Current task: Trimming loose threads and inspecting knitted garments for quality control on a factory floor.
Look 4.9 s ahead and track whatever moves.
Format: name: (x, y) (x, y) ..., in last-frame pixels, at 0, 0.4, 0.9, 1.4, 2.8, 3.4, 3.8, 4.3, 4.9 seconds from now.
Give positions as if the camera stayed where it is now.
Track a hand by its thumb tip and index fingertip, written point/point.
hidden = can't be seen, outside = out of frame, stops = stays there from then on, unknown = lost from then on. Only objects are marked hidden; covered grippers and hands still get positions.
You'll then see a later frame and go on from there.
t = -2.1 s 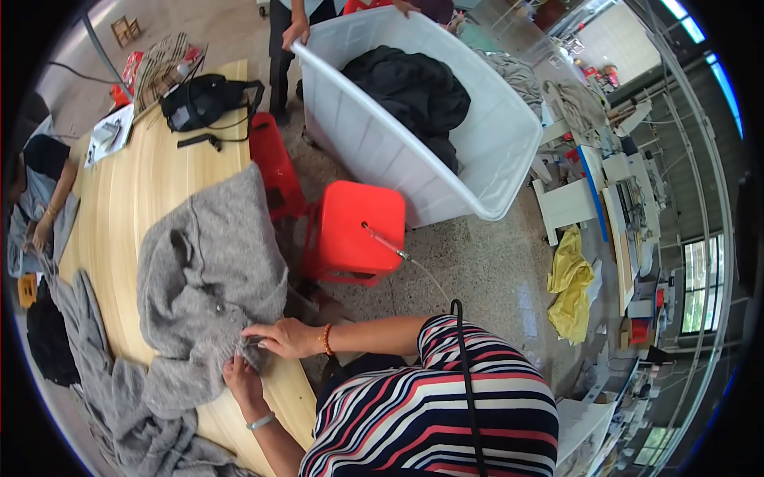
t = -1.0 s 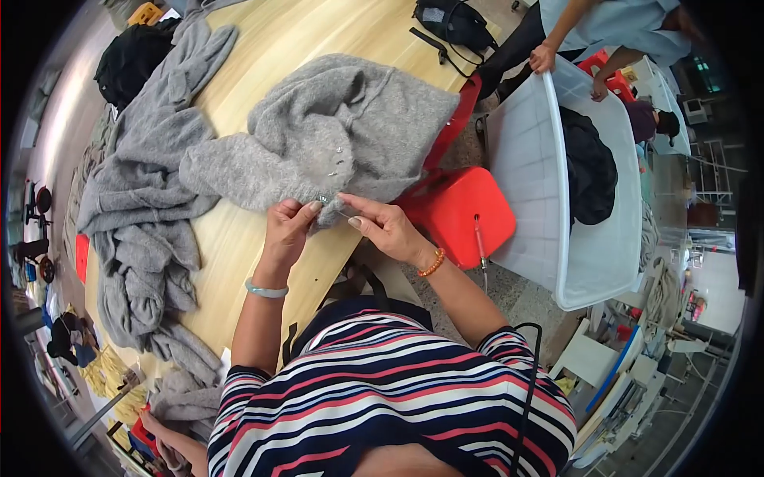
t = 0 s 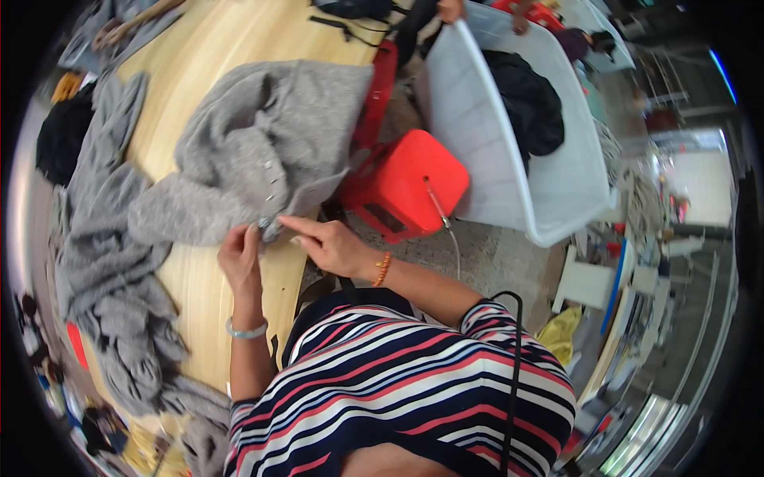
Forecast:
gray buttoned knit cardigan: (260, 155) (279, 143) (268, 136) (262, 150) (250, 154) (248, 161) (249, 160) (252, 158) (256, 175)
metal tweezers: hidden hidden hidden hidden (287, 214) (291, 221) (290, 224) (292, 239) (303, 221)
left hand: (254, 226)/(255, 227) (268, 231)/(263, 219) (258, 227)/(254, 221) (256, 215)/(254, 211) (274, 220)/(269, 217) (276, 224)/(275, 229) (272, 228)/(271, 230) (274, 236)/(275, 235) (264, 276)/(262, 271)
right hand: (302, 240)/(286, 215) (297, 244)/(283, 216) (287, 237)/(273, 207) (294, 230)/(288, 209) (303, 221)/(300, 210) (307, 223)/(303, 215) (309, 223)/(307, 218) (311, 235)/(304, 229) (303, 224)/(299, 213)

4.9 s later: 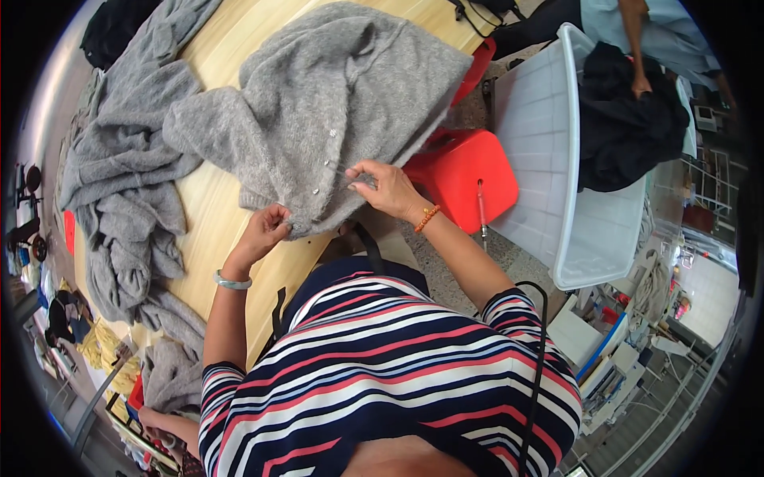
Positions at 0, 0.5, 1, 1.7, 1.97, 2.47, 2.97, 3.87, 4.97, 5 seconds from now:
gray buttoned knit cardigan: (320, 119) (328, 112) (324, 159) (282, 193) (298, 190) (312, 185) (300, 183) (308, 182) (288, 185) (287, 183)
metal tweezers: (356, 185) (315, 218) (315, 255) (381, 140) (446, 109) (576, 141) (675, 128) (669, 98) hidden hidden
left hand: (293, 226)/(293, 220) (277, 237)/(274, 233) (257, 277)/(260, 267) (156, 270)/(157, 247) (149, 277)/(155, 261) (182, 249)/(183, 234) (188, 243)/(192, 236) (206, 242)/(214, 225) (177, 283)/(174, 251) (172, 285)/(169, 254)
right hand: (355, 189)/(354, 175) (307, 236)/(308, 228) (313, 278)/(312, 269) (396, 166)/(395, 154) (449, 139)/(447, 134) (568, 151)/(558, 144) (671, 128)/(662, 124) (660, 92)/(655, 94) (349, 230)/(340, 212) (349, 227)/(342, 216)

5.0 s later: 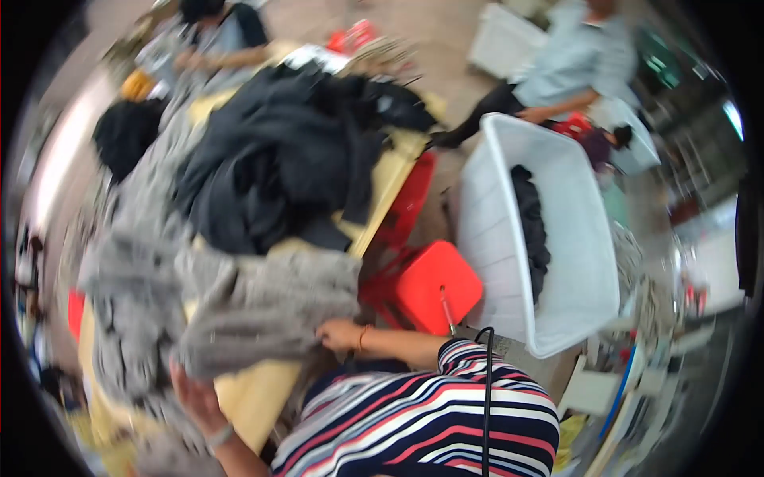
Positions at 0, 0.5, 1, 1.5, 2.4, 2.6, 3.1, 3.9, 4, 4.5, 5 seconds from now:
gray buttoned knit cardigan: (269, 304) (256, 276) (256, 289) (255, 292) (254, 290) (251, 292) (254, 296) (266, 295) (265, 294) (282, 288) (277, 285)
metal tweezers: hidden (329, 181) (245, 311) (240, 334) (243, 318) (235, 319) (244, 336) (253, 339) (253, 338) (256, 338) (247, 340)
left hand: (178, 367)/(177, 344) (200, 336)/(202, 326) (224, 353)/(221, 350) (245, 345)/(226, 333) (245, 347)/(247, 345) (250, 344)/(251, 344) (256, 351)/(256, 350) (258, 336)/(255, 336) (259, 336)/(256, 336) (267, 339)/(265, 337) (250, 340)/(249, 338)
right hand: (325, 341)/(318, 332) (353, 193)/(343, 185) (245, 319)/(247, 315) (252, 340)/(256, 337) (247, 339)/(249, 334) (249, 338)/(252, 339) (261, 343)/(263, 338) (265, 343)/(267, 338) (266, 343)/(267, 338) (268, 344)/(269, 338) (263, 344)/(262, 335)

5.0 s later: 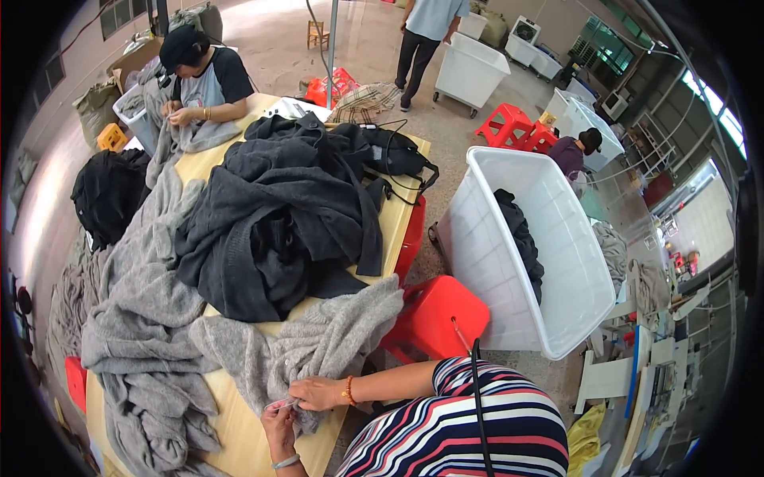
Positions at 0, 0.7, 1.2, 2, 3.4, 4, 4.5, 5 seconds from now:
gray buttoned knit cardigan: (304, 346) (304, 343) (301, 347) (287, 358) (293, 361) (292, 365) (301, 350) (311, 363)
metal tweezers: (285, 404) (288, 403) (285, 408) (282, 397) (285, 392) (285, 401) (306, 375) (431, 325)
left hand: (287, 403)/(286, 402) (287, 406)/(288, 401) (288, 405)/(288, 400) (295, 407)/(294, 403) (301, 410)/(300, 406) (301, 416)/(302, 415) (294, 424)/(292, 426) (285, 427)/(282, 428)
right hand: (303, 405)/(299, 397) (301, 404)/(295, 397) (303, 409)/(294, 403) (303, 402)/(300, 397) (311, 400)/(310, 398) (312, 409)/(312, 410) (313, 379)/(307, 371) (436, 329)/(435, 330)

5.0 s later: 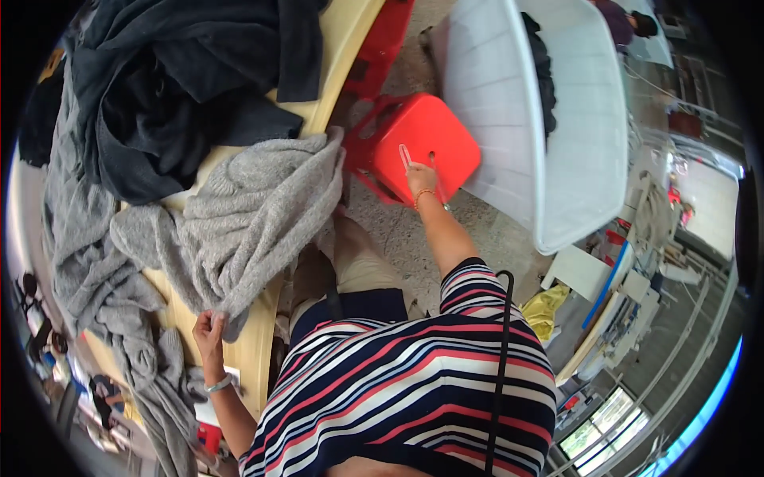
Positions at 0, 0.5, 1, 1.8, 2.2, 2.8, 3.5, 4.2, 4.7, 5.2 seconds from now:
gray buttoned knit cardigan: (245, 221) (245, 227) (210, 238) (207, 238) (190, 250) (196, 240) (207, 229) (225, 208) (217, 221) (200, 232)
left hand: (221, 313)/(219, 313) (220, 325)/(217, 323) (201, 324)/(196, 321) (197, 308)/(191, 301) (211, 309)/(197, 290) (219, 307)/(215, 301) (211, 278)/(211, 273) (220, 263)/(218, 261) (218, 270)/(219, 269) (224, 286)/(224, 275)
right hand: (413, 164)/(411, 164) (418, 136)/(419, 129) (232, 232)/(219, 228) (230, 296)/(235, 292) (220, 295)/(219, 296) (219, 299)/(217, 294) (233, 295)/(230, 292) (229, 285)/(228, 280) (218, 281)/(213, 277) (228, 276)/(223, 267)

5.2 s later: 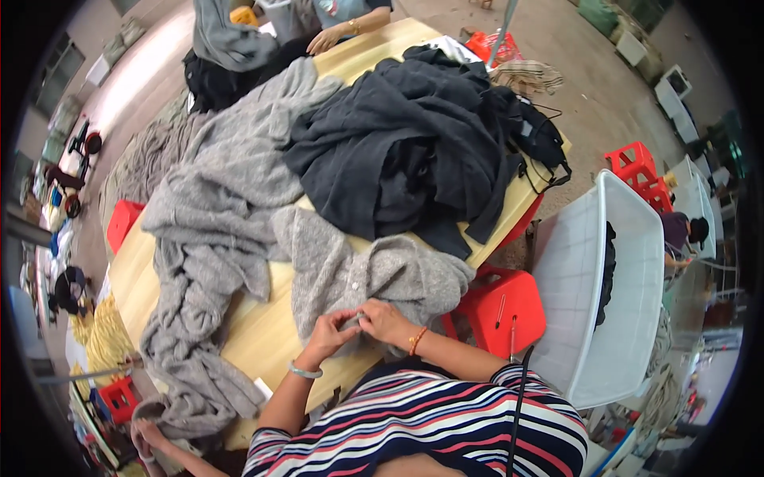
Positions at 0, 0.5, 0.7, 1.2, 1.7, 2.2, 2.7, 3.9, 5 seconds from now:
left hand: (356, 324)/(358, 317) (358, 328)/(358, 326) (357, 323)/(356, 323) (357, 327)/(357, 324) (355, 327)/(357, 323) (350, 334)/(350, 326) (354, 334)/(357, 329) (351, 333)/(354, 328) (330, 331)/(330, 330)
right hand: (362, 320)/(360, 312) (373, 328)/(368, 322) (374, 320)/(368, 316) (375, 321)/(369, 318) (373, 325)/(370, 324) (368, 328)/(365, 328) (372, 333)/(370, 333) (366, 331)/(366, 332) (375, 345)/(373, 345)

